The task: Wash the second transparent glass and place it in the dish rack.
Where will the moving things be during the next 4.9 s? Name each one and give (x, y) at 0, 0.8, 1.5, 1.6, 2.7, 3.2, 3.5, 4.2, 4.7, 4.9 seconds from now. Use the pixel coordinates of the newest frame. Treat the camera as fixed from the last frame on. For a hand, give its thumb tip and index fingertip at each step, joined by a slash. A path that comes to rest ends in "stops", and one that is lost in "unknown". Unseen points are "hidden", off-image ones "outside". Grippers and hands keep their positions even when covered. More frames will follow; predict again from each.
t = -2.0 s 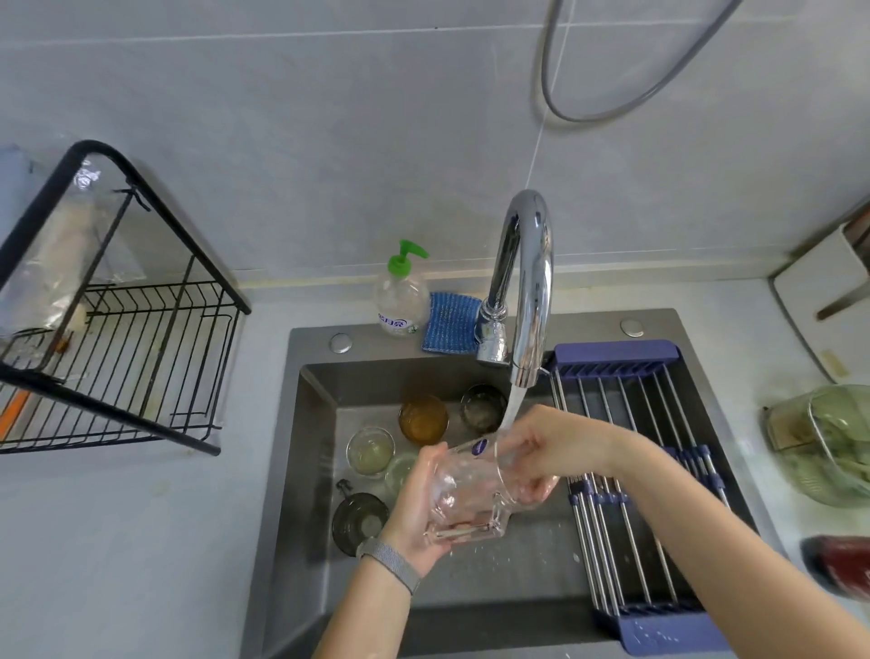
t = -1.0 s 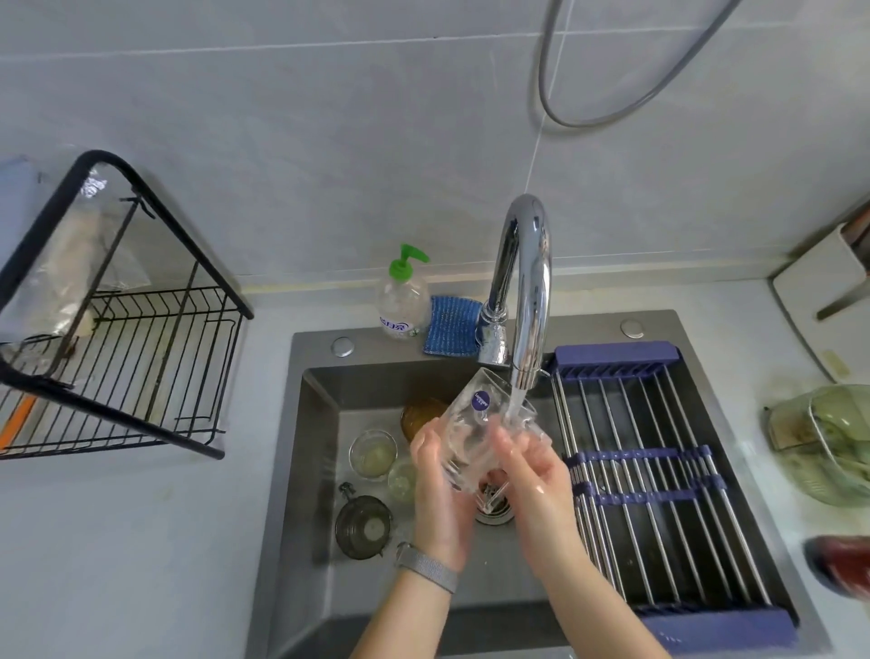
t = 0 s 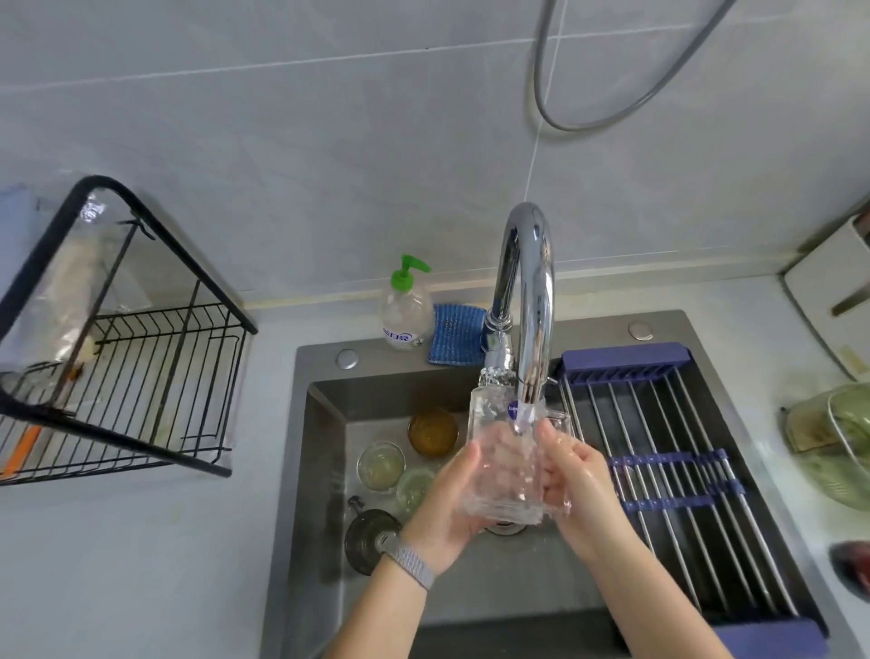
clear glass mug with handle: (507, 458) (504, 466) (518, 473) (525, 467) (502, 460) (512, 476) (500, 440) (508, 460) (506, 464) (520, 478)
left hand: (500, 438)/(516, 428) (474, 405)/(506, 410) (478, 409)/(534, 432) (489, 418)/(528, 428) (500, 417)/(470, 466) (515, 442)/(474, 464) (471, 414)/(469, 412) (478, 420)/(485, 429) (482, 431)/(493, 446) (489, 443)/(500, 454)
right hand: (525, 422)/(515, 462) (508, 406)/(474, 430) (513, 417)/(485, 430) (527, 409)/(486, 425) (522, 406)/(488, 413) (522, 508)/(508, 511) (498, 481)/(484, 471) (519, 516)/(474, 480) (515, 536)/(492, 543) (522, 518)/(483, 491)

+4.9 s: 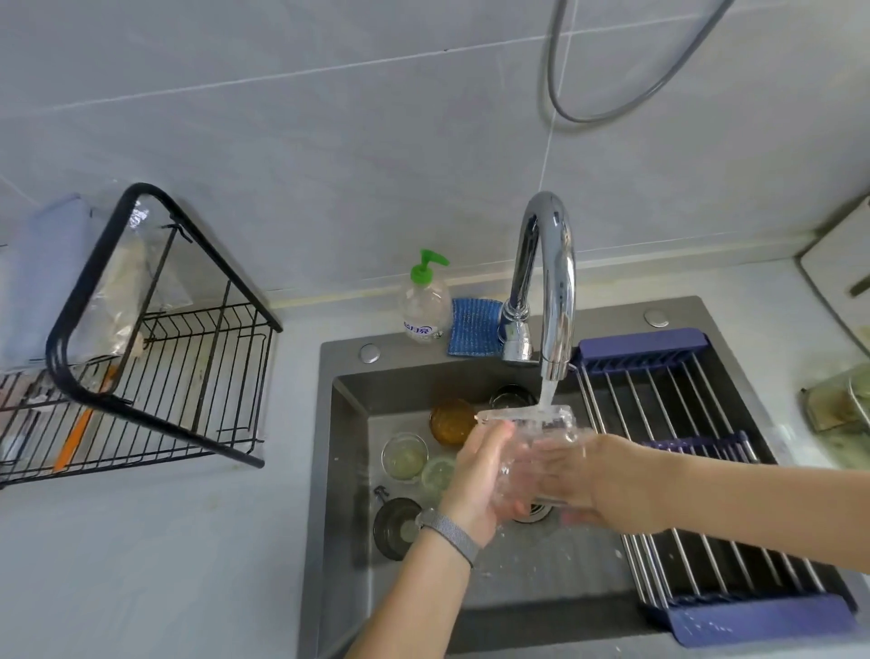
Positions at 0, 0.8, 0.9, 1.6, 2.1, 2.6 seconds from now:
clear glass mug with handle: (544, 459) (536, 437) (538, 435) (545, 451) (541, 462) (548, 462)
left hand: (513, 426)/(523, 437) (489, 406)/(524, 423) (486, 421)/(524, 448) (495, 380)/(537, 395) (488, 385)/(521, 402) (509, 403)/(553, 418)
right hand: (547, 496)/(508, 473) (514, 425)/(531, 385) (498, 435)/(527, 392) (513, 418)/(535, 409) (508, 425)/(531, 417) (513, 415)/(527, 413)

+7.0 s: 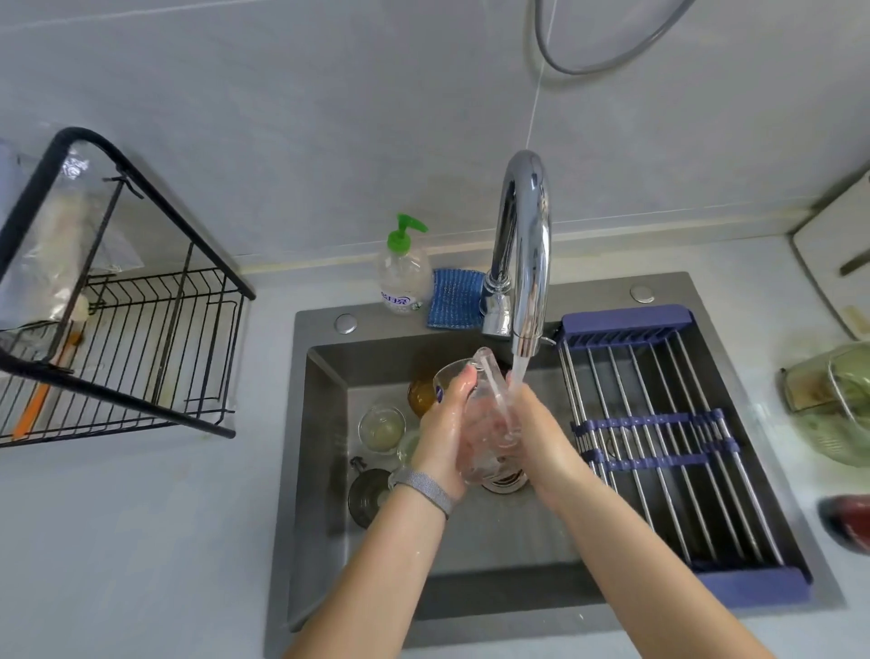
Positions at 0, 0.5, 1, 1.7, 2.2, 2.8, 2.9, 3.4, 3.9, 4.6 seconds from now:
clear glass mug with handle: (481, 419) (495, 415) (516, 421) (524, 443) (524, 441) (515, 421) (515, 426) (511, 419) (504, 423) (480, 424)
left hand: (484, 365)/(503, 389) (501, 365)/(501, 386) (515, 371)/(476, 371) (507, 449)/(517, 390) (504, 434)/(525, 408) (530, 407)/(494, 373) (545, 424)/(488, 369) (552, 439)/(512, 371) (539, 456)/(524, 382) (457, 391)/(478, 408)

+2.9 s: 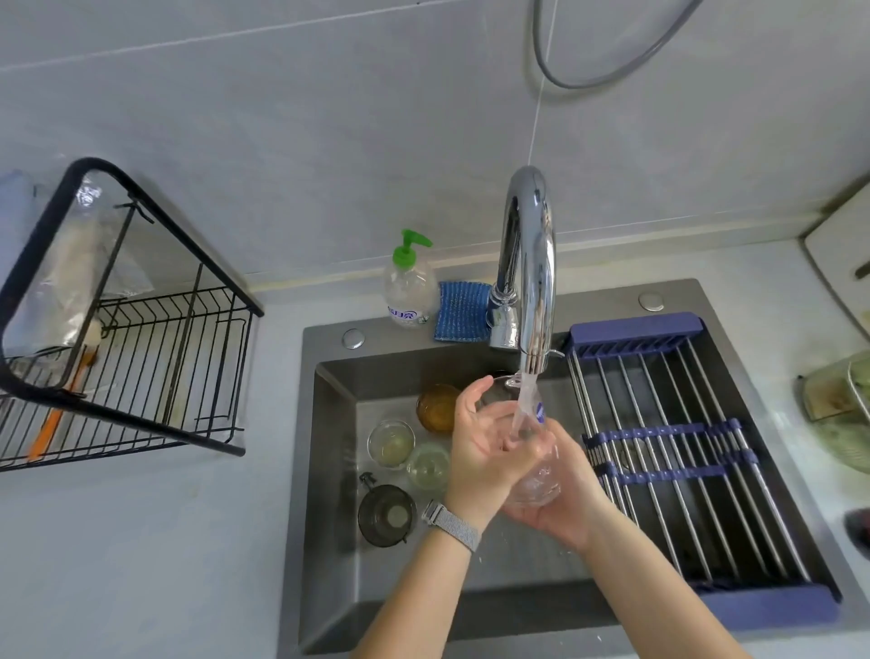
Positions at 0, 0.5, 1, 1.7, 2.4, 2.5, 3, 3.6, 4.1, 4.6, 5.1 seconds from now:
clear glass mug with handle: (525, 442) (521, 434) (514, 439) (490, 439) (484, 443) (483, 444) (489, 470) (497, 462) (513, 474) (501, 464) (484, 469)
left hand: (556, 440)/(496, 384) (564, 455)/(521, 385) (550, 473)/(533, 397) (466, 406)/(487, 422) (454, 424)/(484, 428) (454, 426)/(491, 429) (467, 431)/(479, 464) (468, 439)/(484, 456) (477, 423)/(514, 421) (510, 425)/(510, 418) (448, 436)/(479, 425)
right hand: (529, 411)/(491, 428) (526, 441)/(507, 438) (531, 446)/(510, 448) (514, 437)/(503, 438) (509, 416)/(495, 423) (497, 413)/(489, 417) (513, 394)/(474, 427) (463, 441)/(501, 411) (508, 414)/(483, 432) (499, 404)/(481, 425) (554, 351)/(542, 351)

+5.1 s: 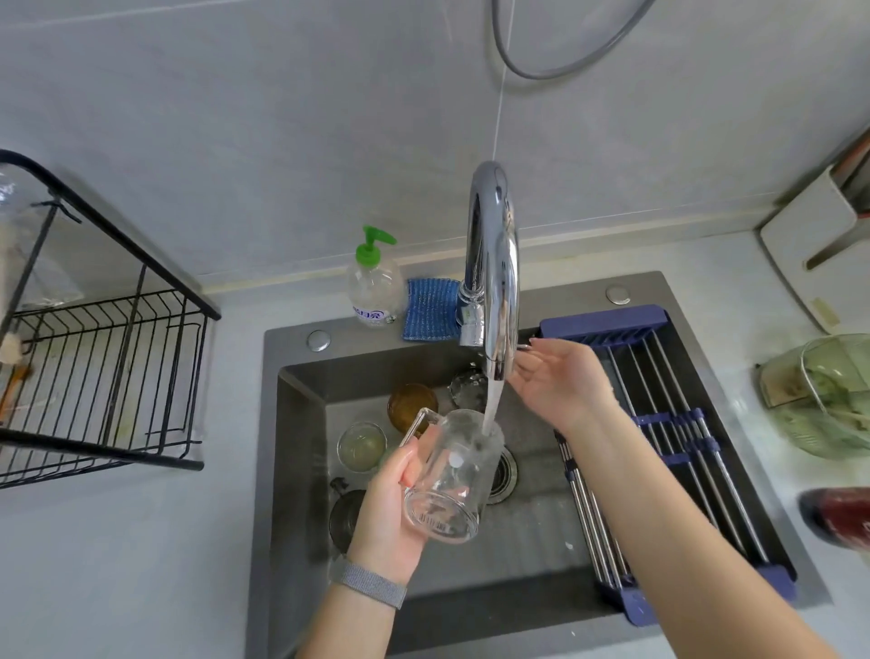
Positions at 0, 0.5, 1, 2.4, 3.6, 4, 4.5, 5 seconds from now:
clear glass mug with handle: (454, 474) (448, 471) (511, 479) (510, 595) (300, 572) (35, 645) outside outside
chrome faucet lever: (525, 347) (521, 323) stops
left hand: (417, 442)/(448, 428) (408, 439)/(434, 427) (404, 456)/(411, 457) (364, 641)/(353, 604) (209, 607)/(285, 557) outside outside outside
right hand: (523, 349)/(512, 349) (496, 375)/(499, 388) (483, 492)/(487, 431) outside/(491, 580) (224, 639)/(308, 503) outside/(60, 563) outside outside

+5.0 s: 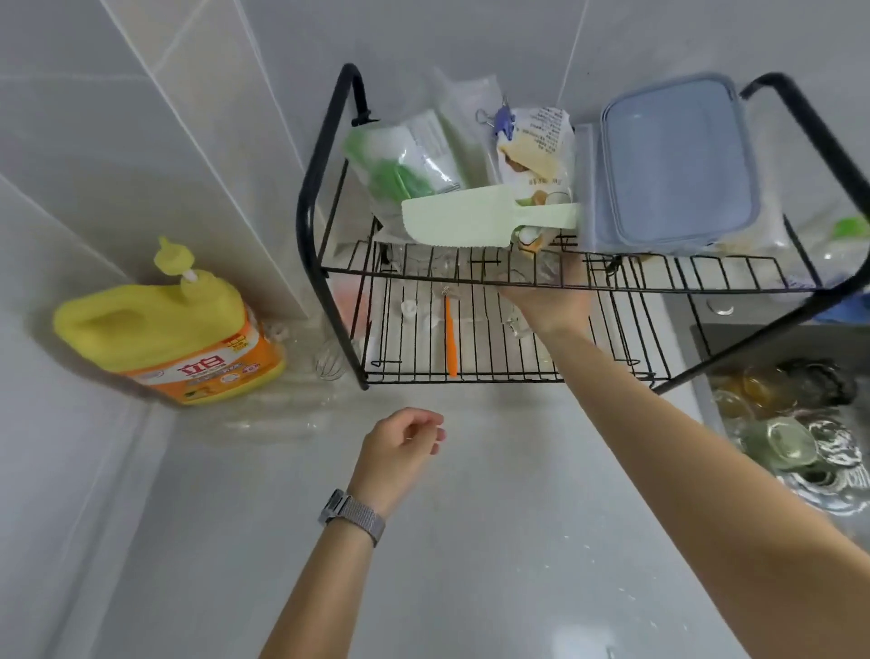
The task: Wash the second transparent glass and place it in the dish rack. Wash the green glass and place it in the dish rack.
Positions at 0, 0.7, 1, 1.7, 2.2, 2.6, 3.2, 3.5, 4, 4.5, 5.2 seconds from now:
clear glass mug with handle: (527, 283) (489, 269) (494, 281) stops
green ribbed glass: (824, 443) (824, 443) (824, 443) (824, 443) (824, 443) (824, 443) (850, 451) outside outside outside outside
left hand: (427, 426)/(445, 425) (413, 428)/(431, 431) (447, 431)/(464, 437) outside outside outside outside outside outside outside outside
right hand: (499, 282)/(532, 274) (465, 283)/(508, 267) (521, 348)/(548, 322) outside outside outside (851, 477)/(844, 427) outside outside outside outside

